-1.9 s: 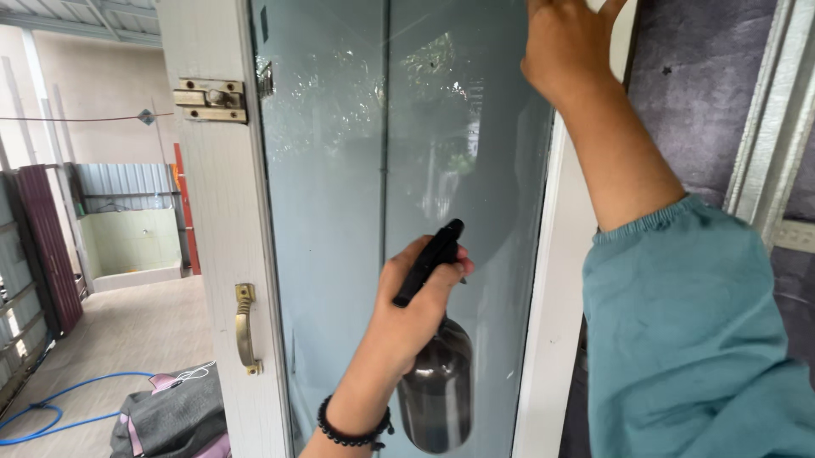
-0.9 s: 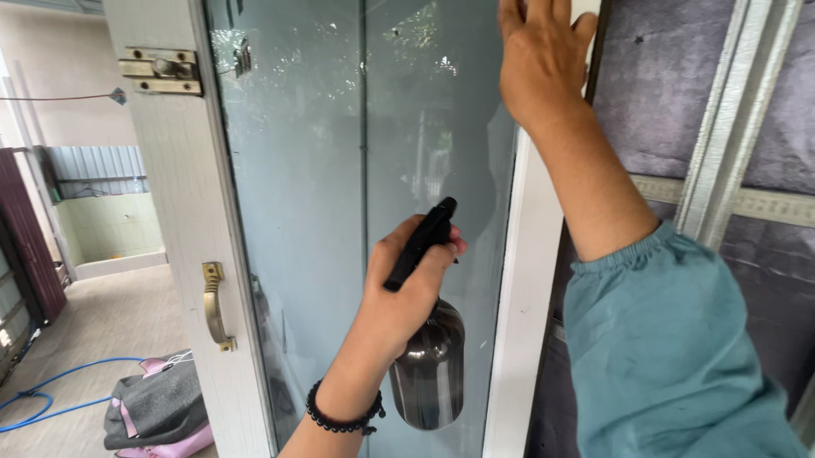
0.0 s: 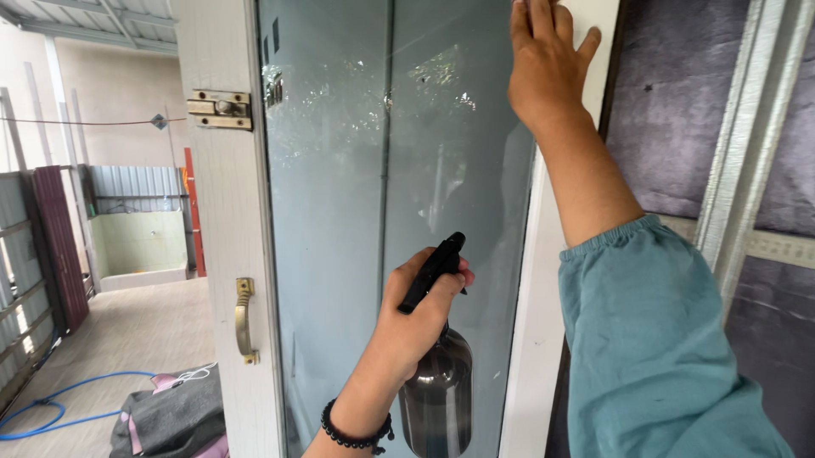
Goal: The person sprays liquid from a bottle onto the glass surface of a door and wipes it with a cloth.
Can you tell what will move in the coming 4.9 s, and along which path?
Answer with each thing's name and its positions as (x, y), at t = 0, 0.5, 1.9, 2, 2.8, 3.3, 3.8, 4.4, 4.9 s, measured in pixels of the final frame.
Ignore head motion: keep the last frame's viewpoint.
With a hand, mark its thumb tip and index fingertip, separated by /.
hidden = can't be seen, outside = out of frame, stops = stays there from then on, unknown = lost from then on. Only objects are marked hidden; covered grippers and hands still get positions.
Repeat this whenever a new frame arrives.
dark spray bottle with black trigger: (436, 356) (363, 398) outside outside outside outside outside outside outside
small mauve cloth: (518, 13) (422, 223) (312, 207) (308, 231) (286, 228) (435, 233) (495, 258) (362, 446) (311, 414)
left hand: (453, 275)/(466, 272) (383, 318)/(398, 302) (296, 378)/(309, 358) (294, 386)/(308, 367) (265, 430)/(281, 415) (280, 447)/(299, 426) outside/(297, 445) outside outside
right hand: (539, 62)/outside (409, 274)/(411, 233) (338, 251)/(307, 225) (329, 283)/(303, 257) (310, 274)/(278, 250) (422, 282)/(421, 241) (478, 297)/(485, 255) outside (309, 456)/(307, 420)

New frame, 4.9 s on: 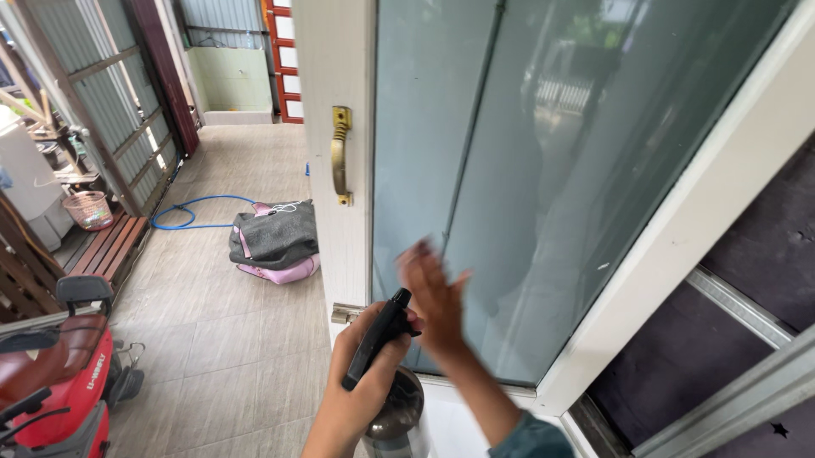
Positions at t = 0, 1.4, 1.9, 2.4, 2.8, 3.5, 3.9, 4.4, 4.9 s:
dark spray bottle with black trigger: (388, 388) (397, 390) (364, 389) (376, 388) (374, 384) (352, 387) (408, 360) (390, 385) (347, 402)
small mauve cloth: (415, 258) (521, 261) (565, 321) (479, 322) (499, 278) (530, 323) (467, 263) (593, 195) (622, 150)
left hand: (401, 340)/(411, 319) (402, 346)/(410, 330) (362, 349)/(369, 335) (373, 348)/(380, 332) (371, 345)/(378, 331) (351, 348)/(357, 333) (409, 314)/(417, 298) (392, 339)/(399, 320) (348, 357)/(354, 339)
right hand: (411, 293)/(411, 263) (488, 281)/(515, 258) (538, 331)/(575, 314) (461, 332)/(475, 312) (474, 297)/(498, 274) (507, 336)/(534, 316) (465, 291)/(465, 263) (554, 235)/(582, 194) (597, 194)/(608, 143)

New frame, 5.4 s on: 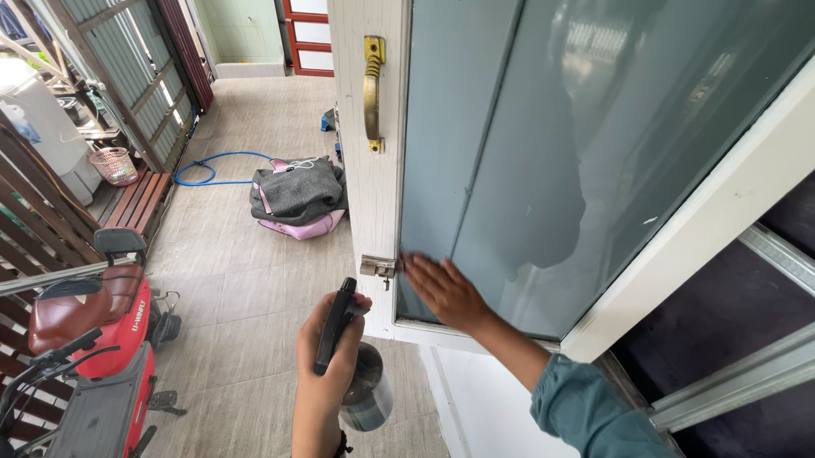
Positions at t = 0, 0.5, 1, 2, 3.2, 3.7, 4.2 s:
dark spray bottle with black trigger: (357, 364) (368, 371) (362, 364) (442, 343) (450, 339) (459, 340) (461, 342)
small mauve cloth: (410, 262) (418, 270) (449, 222) (535, 329) (699, 134) (768, 5) outside
left hand: (355, 318)/(361, 300) (369, 329)/(378, 311) (360, 324)/(367, 308) (451, 307)/(461, 295) (459, 304)/(469, 292) (468, 304)/(477, 292) (470, 308)/(479, 295)
right hand: (420, 286)/(406, 269) (433, 292)/(413, 277) (456, 247)/(446, 229) (527, 336)/(537, 316) (660, 147)/(737, 108) outside outside

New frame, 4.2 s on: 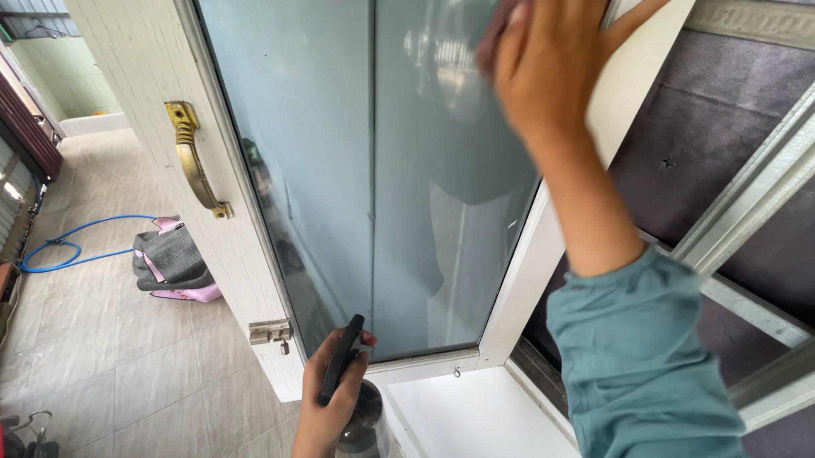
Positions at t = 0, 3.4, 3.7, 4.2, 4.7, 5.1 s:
dark spray bottle with black trigger: (358, 398) (398, 297) (382, 305) (382, 316) (352, 323) (335, 358)
small mauve cloth: (498, 36) hidden outside (392, 163) (532, 21) (394, 243)
left hand: (360, 359)/(369, 342) (392, 257)/(405, 235) (377, 265)/(390, 244) (387, 260)/(398, 242) (357, 251)/(372, 235) (338, 289)/(350, 268)
right hand: (518, 21)/outside outside outside (396, 198)/(378, 178) (508, 86)/(523, 17) (394, 272)/(384, 243)

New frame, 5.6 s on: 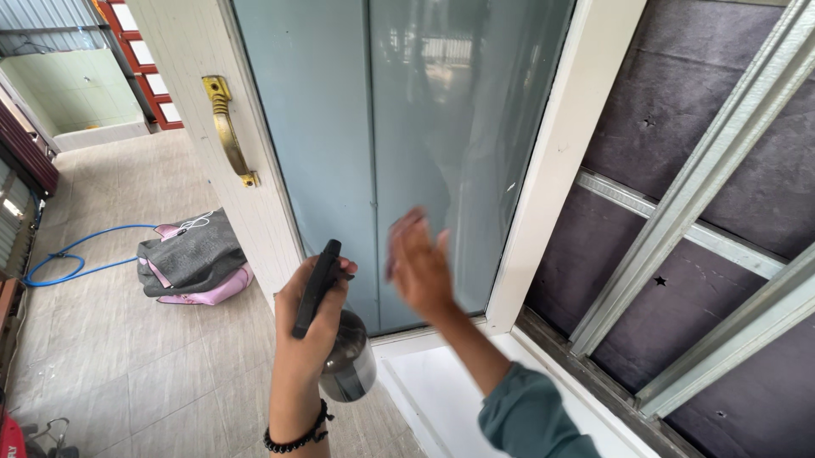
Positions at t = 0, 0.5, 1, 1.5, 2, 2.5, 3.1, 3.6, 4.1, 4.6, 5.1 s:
dark spray bottle with black trigger: (337, 331) (293, 353) (277, 357) (297, 357) (303, 349) (308, 354) (307, 340) (275, 335) (280, 336) (259, 417) outside
small mauve cloth: (405, 235) (449, 151) (366, 282) (370, 201) (481, 191) (472, 148) (443, 145) (482, 149) (427, 244) (317, 237) (407, 353)
white-framed glass door with brass handle: (374, 74) (374, 74) (374, 74) (374, 74) (374, 74) (374, 74) (374, 74) (374, 74) (374, 70) (380, 102) (448, 152)
left hand: (339, 283)/(346, 265) (293, 304)/(301, 282) (278, 313)/(282, 283) (309, 317)/(319, 292) (308, 315)/(318, 290) (313, 320)/(323, 292) (305, 303)/(309, 280) (267, 297)/(266, 268) (276, 296)/(280, 272) (255, 383)/(262, 331) (281, 443)/(300, 397)
right hand: (396, 262)/(399, 234) (423, 175)/(453, 134) (372, 296)/(355, 280) (364, 235)/(364, 200) (460, 198)/(505, 174) (448, 163)/(482, 127) (424, 167)/(449, 126) (466, 174)/(483, 134) (428, 266)/(424, 235) (312, 246)/(306, 199) (384, 299)/(409, 307)

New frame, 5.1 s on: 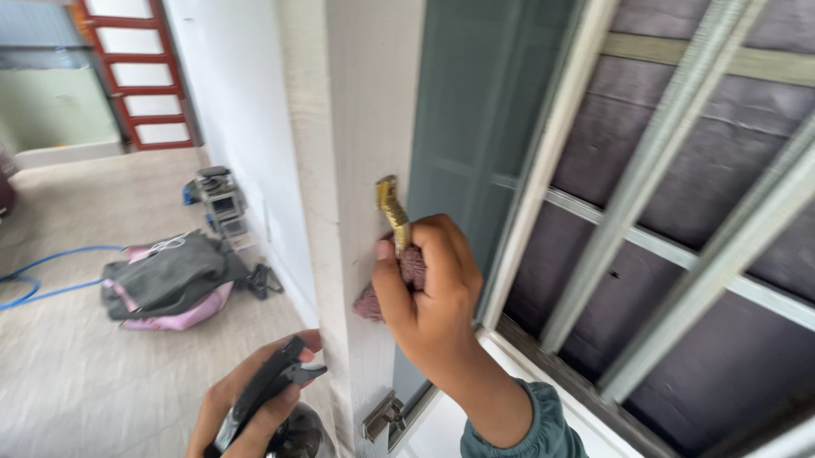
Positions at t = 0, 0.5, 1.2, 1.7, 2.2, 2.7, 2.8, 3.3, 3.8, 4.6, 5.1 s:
dark spray bottle with black trigger: (288, 421) (398, 399) (626, 390) (778, 392) (739, 408) (678, 370) (668, 364) (636, 348) (627, 347) (637, 337) (625, 340)
small mauve cloth: (395, 280) (564, 294) outside outside outside outside outside outside outside (726, 260) (759, 234)
white-framed glass door with brass handle: (427, 159) (530, 179) outside outside outside outside outside stops
left hand: (289, 385)/(303, 353) (422, 359)/(434, 337) (666, 371)/(682, 359) outside (776, 384)/(791, 369) (704, 351)/(720, 344) (693, 347)/(708, 341) (661, 335)/(674, 332) (650, 332)/(666, 326) (652, 317)/(669, 308) (636, 322)/(656, 314)
right hand: (380, 243)/(396, 250) (571, 251)/(558, 261) outside outside outside outside outside outside outside (710, 287)/(724, 257) (741, 258)/(768, 227)

